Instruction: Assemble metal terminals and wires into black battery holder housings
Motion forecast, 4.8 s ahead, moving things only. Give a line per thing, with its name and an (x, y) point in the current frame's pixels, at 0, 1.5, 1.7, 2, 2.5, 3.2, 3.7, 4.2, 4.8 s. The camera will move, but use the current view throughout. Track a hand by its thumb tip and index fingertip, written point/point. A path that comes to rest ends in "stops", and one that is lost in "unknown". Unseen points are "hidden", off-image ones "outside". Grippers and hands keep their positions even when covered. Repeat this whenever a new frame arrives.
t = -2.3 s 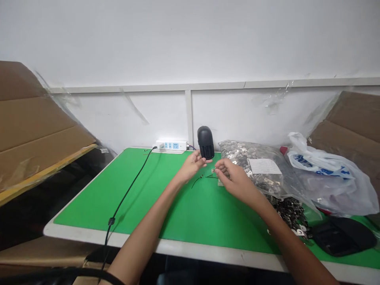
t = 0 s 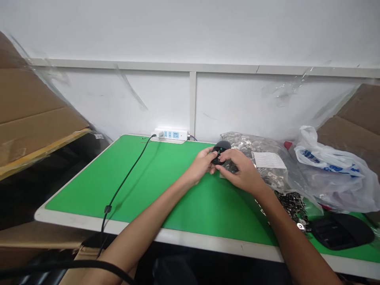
black battery holder housing: (221, 151) (220, 157) (220, 157) (219, 156) (219, 152) (224, 173) (220, 179) (224, 183) (225, 187)
left hand: (221, 152)/(221, 152) (217, 150)/(219, 154) (216, 150)/(218, 154) (214, 150)/(217, 152) (215, 149)/(219, 150) (201, 157)/(213, 173) (202, 157)/(215, 181) (205, 160)/(217, 182) (211, 164)/(219, 187)
right hand: (219, 166)/(219, 163) (217, 169)/(219, 166) (216, 169)/(217, 165) (215, 170)/(215, 166) (216, 171)/(216, 160) (237, 156)/(218, 169) unknown

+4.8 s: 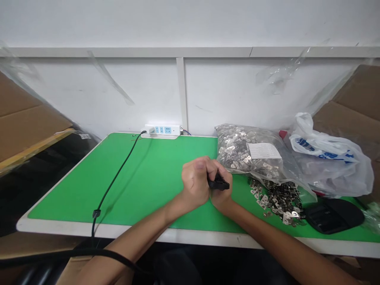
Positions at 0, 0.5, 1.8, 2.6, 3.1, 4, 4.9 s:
black battery holder housing: (218, 183) (216, 177) (214, 168) (199, 169) (202, 182) (208, 193) (81, 284)
left hand: (200, 161)/(211, 183) (193, 160)/(208, 181) (191, 146)/(204, 170) (190, 164)/(196, 164) (217, 195)/(203, 167) (230, 217)/(215, 175) outside/(86, 234)
right hand: (221, 166)/(210, 177) (222, 162)/(207, 168) (226, 151)/(207, 156) (221, 151)/(203, 154) (212, 155)/(196, 167) (218, 161)/(202, 175) (192, 186)/(186, 177)

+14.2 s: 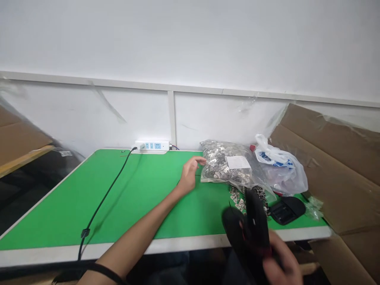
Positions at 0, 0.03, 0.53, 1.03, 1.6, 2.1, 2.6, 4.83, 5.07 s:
black battery housing with red wire: (256, 220) (251, 202) (202, 145) (212, 147) (210, 159) (212, 179) (213, 181) (221, 171) (222, 170)
black battery housing with black wire: (236, 231) (230, 219) (196, 165) (190, 172) (194, 188) (205, 186) stops
left hand: (196, 160)/(206, 162) (192, 158)/(204, 160) (189, 152)/(184, 145) (187, 155)/(189, 149) (197, 164)/(196, 168) (212, 183)/(218, 162) (214, 179)/(216, 170) (217, 172)/(217, 172) (216, 172)/(215, 172)
right hand: (249, 245)/(242, 230) (243, 222)/(234, 210) (207, 151)/(203, 149) (220, 149)/(207, 151) (219, 159)/(212, 148) (209, 154)/(210, 167) (210, 153)/(210, 171) unknown

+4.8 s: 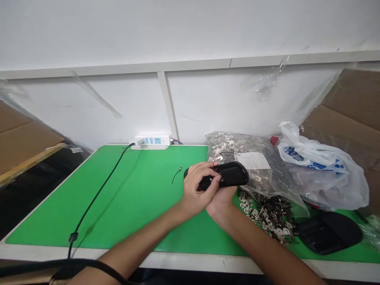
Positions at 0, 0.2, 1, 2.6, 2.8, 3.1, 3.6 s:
black battery housing with red wire: (224, 175) (225, 174) (220, 183) (228, 175) (228, 175) (221, 192) (222, 187)
left hand: (219, 176)/(218, 177) (217, 177)/(216, 176) (210, 182)/(220, 167) (221, 178)/(220, 178) (220, 178)/(219, 176) (217, 188)/(221, 166) (211, 184)/(223, 168)

